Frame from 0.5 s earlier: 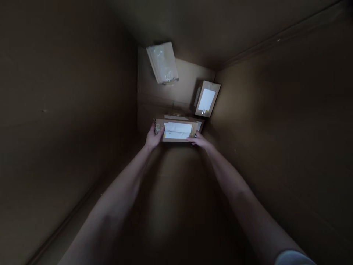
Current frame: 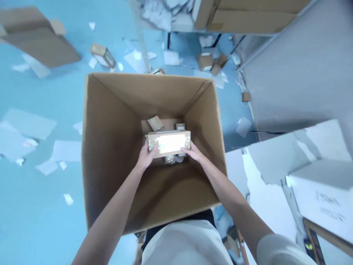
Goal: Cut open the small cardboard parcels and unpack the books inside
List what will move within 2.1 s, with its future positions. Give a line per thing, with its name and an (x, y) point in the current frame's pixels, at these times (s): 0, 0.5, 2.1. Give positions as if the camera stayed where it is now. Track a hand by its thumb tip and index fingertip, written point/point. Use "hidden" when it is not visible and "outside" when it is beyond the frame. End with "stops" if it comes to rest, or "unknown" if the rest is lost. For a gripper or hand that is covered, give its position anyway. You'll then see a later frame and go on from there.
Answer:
small taped cardboard parcel with white label: (169, 143) (286, 190) (317, 210)
left hand: (156, 145)/(152, 139) (268, 212)/(248, 179) (207, 192)/(201, 185)
right hand: (180, 149)/(182, 138) (337, 210)/(308, 178) (295, 188)/(323, 177)

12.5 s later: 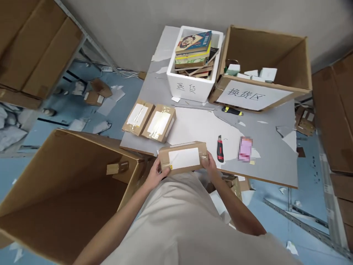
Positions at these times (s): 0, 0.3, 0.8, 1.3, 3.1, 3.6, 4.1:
flat taped cardboard parcel with white labels: (184, 158) (199, 145) (198, 143) (198, 142) (197, 141) (198, 140) (197, 137)
left hand: (169, 168)/(166, 157) (188, 147)/(184, 136) (189, 144)/(185, 135) (189, 145)/(178, 132) (181, 156)/(176, 148) (188, 151)/(184, 145) (188, 139)/(185, 138)
right hand: (202, 159)/(203, 149) (213, 153)/(217, 144) (208, 149)/(215, 144) (208, 151)/(218, 146) (214, 165)/(217, 155) (211, 157)/(215, 144) (219, 147)/(218, 141)

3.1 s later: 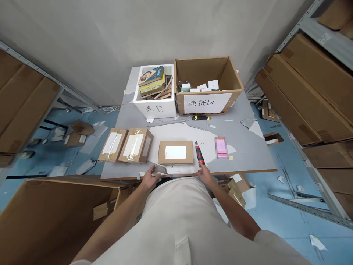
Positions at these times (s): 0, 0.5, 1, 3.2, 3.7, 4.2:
left hand: (161, 171)/(157, 165) (165, 164)/(163, 159) (163, 153)/(163, 153) (164, 163)/(161, 156) stops
right hand: (196, 171)/(197, 161) (189, 164)/(191, 150) (193, 152)/(193, 147) (188, 162)/(190, 153) (189, 160)/(189, 155) unknown

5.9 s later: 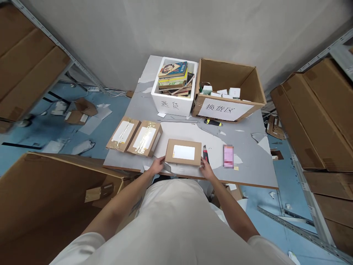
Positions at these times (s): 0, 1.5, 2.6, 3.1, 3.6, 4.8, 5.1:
red and black utility knife: (206, 155) (214, 147) (178, 151) (206, 154) (222, 163) (215, 168) (215, 173)
left hand: (167, 163)/(170, 158) (175, 164)/(181, 159) (173, 163)/(180, 159) (173, 162)/(180, 159) (179, 164)/(180, 158) (184, 164)/(182, 144) (184, 164)/(182, 144)
right hand: (198, 166)/(199, 156) (212, 155)/(212, 143) (192, 155)/(178, 151) (217, 158)/(202, 154) (226, 169)/(225, 159) (217, 172)/(214, 163) (219, 179)/(215, 170)

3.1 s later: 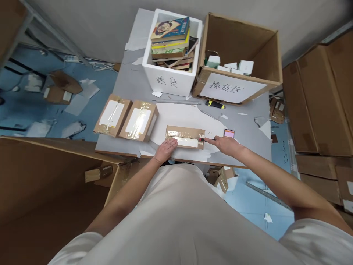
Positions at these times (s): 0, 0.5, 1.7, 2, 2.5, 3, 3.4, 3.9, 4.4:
red and black utility knife: (207, 140) (224, 149) (215, 153) (215, 159) (215, 149) (209, 119) (207, 119) (205, 152) (213, 124)
left hand: (171, 148)/(179, 144) (178, 150)/(179, 144) (183, 149)/(181, 129) (183, 149)/(181, 128) (176, 132)/(173, 122) (177, 146)/(174, 145) (181, 150)/(177, 147) (186, 118)/(187, 113) (170, 139)/(166, 138)
right hand: (219, 144)/(203, 139) (227, 155)/(227, 145) (217, 158)/(214, 149) (219, 165)/(215, 155) (216, 152)/(213, 150) (203, 121)/(203, 118) (205, 122)/(204, 120) (207, 154)/(204, 153) (208, 127)/(206, 125)

